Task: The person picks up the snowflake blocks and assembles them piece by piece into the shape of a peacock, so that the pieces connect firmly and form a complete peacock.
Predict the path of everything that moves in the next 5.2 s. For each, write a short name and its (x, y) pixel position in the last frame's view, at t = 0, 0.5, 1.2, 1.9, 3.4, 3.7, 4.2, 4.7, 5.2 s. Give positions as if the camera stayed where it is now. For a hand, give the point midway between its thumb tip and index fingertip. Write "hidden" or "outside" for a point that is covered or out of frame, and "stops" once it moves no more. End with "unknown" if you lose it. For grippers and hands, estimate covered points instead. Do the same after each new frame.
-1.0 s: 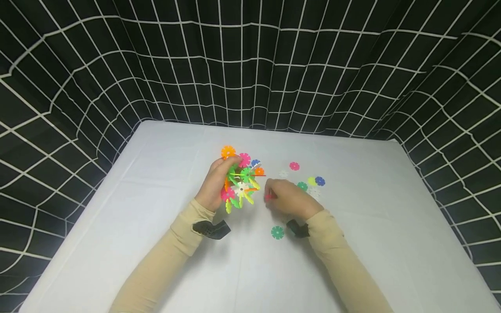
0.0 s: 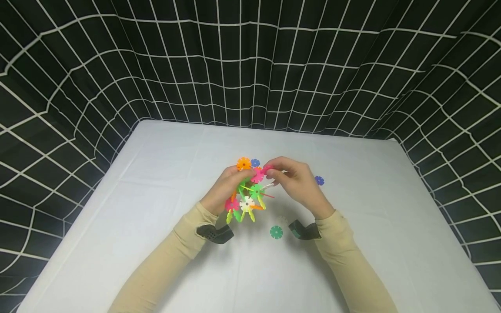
pink snowflake block: (266, 170) (263, 171) (261, 164) (258, 160) (268, 178) (269, 178) (266, 178) (266, 176) (259, 164)
white snowflake block: hidden hidden hidden (279, 210) (263, 171) (263, 172) (261, 171) (260, 167) (252, 160)
left hand: (262, 177) (262, 178) (257, 172) (256, 167) (263, 181) (264, 182) (261, 179) (262, 176) (254, 169)
right hand: (270, 172) (267, 173) (270, 192) (284, 211) (267, 170) (266, 172) (264, 169) (265, 167) (275, 216)

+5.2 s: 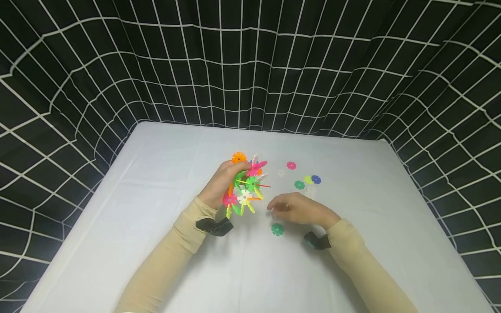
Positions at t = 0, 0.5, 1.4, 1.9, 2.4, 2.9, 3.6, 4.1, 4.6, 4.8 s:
dark green snowflake block: (277, 230) (277, 228) (279, 162) (265, 167) (265, 170) (262, 168) (264, 170) (263, 170) hidden hidden
left hand: (257, 168) (255, 167) (258, 167) (258, 165) (259, 168) (256, 164) (262, 168) (246, 153) (240, 151) (241, 152)
right hand: (276, 214) (280, 232) (286, 166) (274, 169) (273, 173) (269, 169) (268, 172) (267, 170) (289, 162) (296, 167)

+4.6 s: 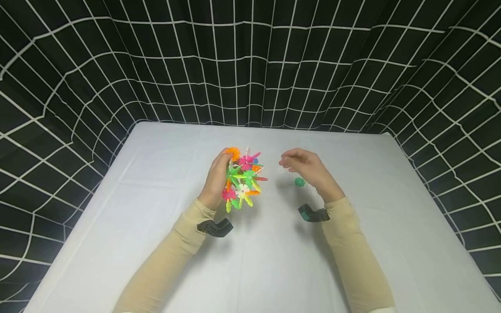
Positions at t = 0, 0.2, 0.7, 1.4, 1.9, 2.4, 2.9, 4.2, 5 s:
multicolored snowflake block assembly: (243, 179) (243, 179) (244, 181) (252, 192) (255, 197) stops
dark green snowflake block: (299, 182) (299, 182) (298, 181) (284, 165) (269, 169) stops
left hand: (236, 149) (237, 150) (239, 153) (259, 169) (264, 174) (263, 172) (262, 171) (264, 175) (260, 179)
right hand: (287, 159) (295, 165) (305, 184) (291, 166) (276, 169) (275, 172) (273, 171) (273, 170) (323, 176)

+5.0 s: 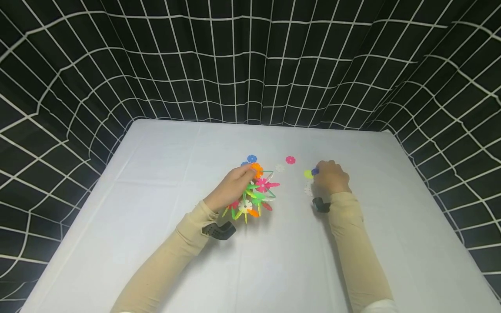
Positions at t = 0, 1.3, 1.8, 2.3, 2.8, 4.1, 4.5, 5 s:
multicolored snowflake block assembly: (254, 194) (254, 201) (251, 186) (249, 176) (258, 171) (344, 189) (348, 193) (347, 194)
dark green snowflake block: (268, 171) (271, 178) (263, 159) (251, 146) (263, 141) (343, 164) (341, 169) (341, 169)
dark blue snowflake block: (315, 171) (266, 171) (256, 154) (243, 142) (255, 137) (336, 161) (333, 169) (335, 167)
left hand: (258, 177) (260, 182) (259, 163) (250, 154) (248, 152) (253, 161) stops
right hand: (323, 174) (272, 171) (271, 153) (263, 162) (273, 158) (355, 177) (359, 178) (364, 179)

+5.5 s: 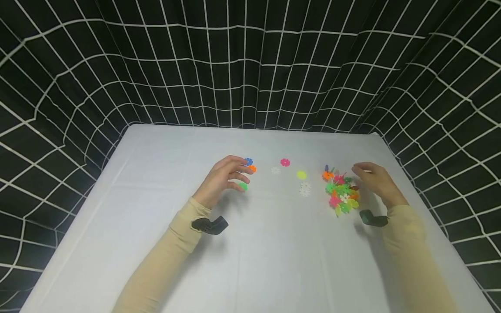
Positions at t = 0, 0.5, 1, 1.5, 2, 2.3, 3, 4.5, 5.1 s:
light green snowflake block: (243, 187) (243, 187) (243, 187) (243, 187) (239, 179) (243, 168) (251, 168) (246, 163) (246, 164)
white snowflake block: (305, 192) (305, 191) (306, 190) (307, 189) (277, 168) (272, 169) (263, 169) (254, 160) (253, 160)
left hand: (250, 164) (244, 167) (244, 180) (245, 187) (242, 186) (245, 173) (252, 172) (247, 168) (247, 168)
right hand: (358, 167) (312, 167) (306, 188) (309, 193) (281, 172) (274, 171) (266, 171) (306, 173) (310, 187)

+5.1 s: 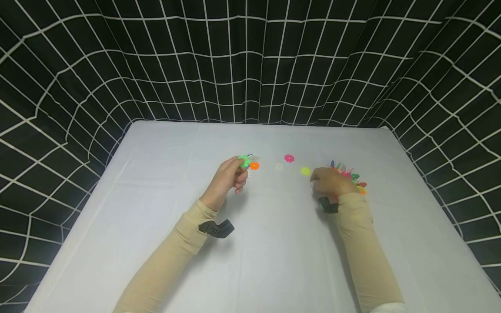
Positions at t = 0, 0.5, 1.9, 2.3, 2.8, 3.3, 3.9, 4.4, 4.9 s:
light green snowflake block: (245, 161) (248, 161) (251, 160) (253, 165) (255, 164) (249, 160) stops
white snowflake block: (315, 183) (270, 169) (261, 165) (264, 162) (266, 161) (259, 158) (261, 165) stops
yellow snowflake block: (305, 171) (305, 171) (305, 171) (305, 171) (304, 171) (292, 165) (274, 161) stops
left hand: (248, 165) (252, 166) (257, 168) (254, 164) (257, 165) (254, 163) (258, 163) (259, 163) (264, 166)
right hand: (315, 184) (274, 169) (266, 171) (283, 161) (311, 170) (296, 166) (277, 163) stops

